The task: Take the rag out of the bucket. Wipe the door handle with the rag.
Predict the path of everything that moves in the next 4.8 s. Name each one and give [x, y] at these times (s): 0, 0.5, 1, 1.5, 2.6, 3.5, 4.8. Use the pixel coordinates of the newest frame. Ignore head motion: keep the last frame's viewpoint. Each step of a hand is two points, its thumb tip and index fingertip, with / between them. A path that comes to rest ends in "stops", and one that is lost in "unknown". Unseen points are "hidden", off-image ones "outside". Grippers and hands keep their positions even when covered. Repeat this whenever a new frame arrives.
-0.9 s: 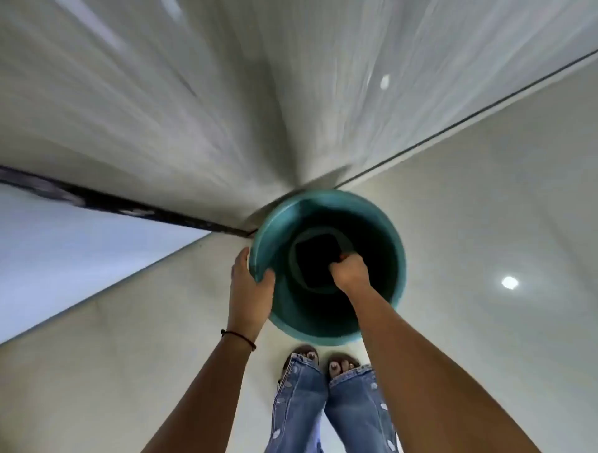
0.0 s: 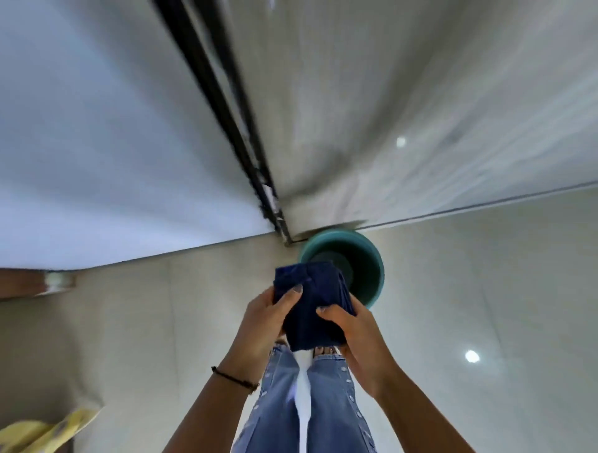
dark blue rag: [313, 304] outside hidden hidden hidden hidden outside
left hand: [300, 289]/[304, 283] outside unknown
right hand: [316, 316]/[314, 292] outside unknown

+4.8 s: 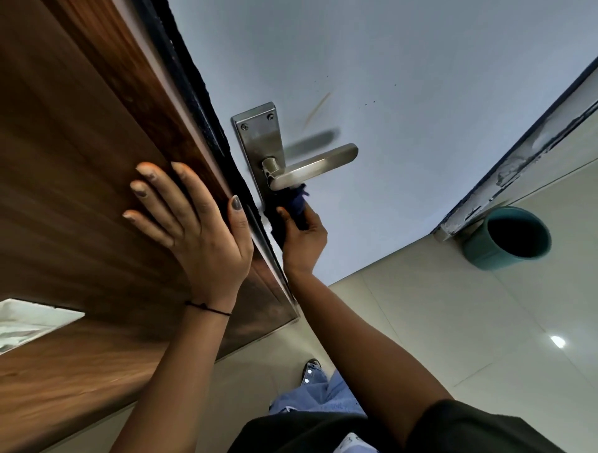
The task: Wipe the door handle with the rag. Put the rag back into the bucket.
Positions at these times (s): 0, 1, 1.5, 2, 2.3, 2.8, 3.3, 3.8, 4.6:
dark blue rag: [286, 210] [320, 185] [335, 178] [351, 153] [357, 203] [497, 222] outside outside [500, 245]
left hand: [226, 193]/[165, 165] [228, 191]/[167, 163] [229, 191]/[170, 165] [227, 192]/[169, 164] [228, 193]/[170, 166] [493, 204]/[467, 173] outside outside [493, 243]/[487, 244]
right hand: [279, 208]/[291, 197] [317, 194]/[332, 162] [331, 185]/[349, 151] [348, 155]/[341, 143] [364, 191]/[363, 163] [511, 210]/[495, 194] outside outside [512, 241]/[506, 239]

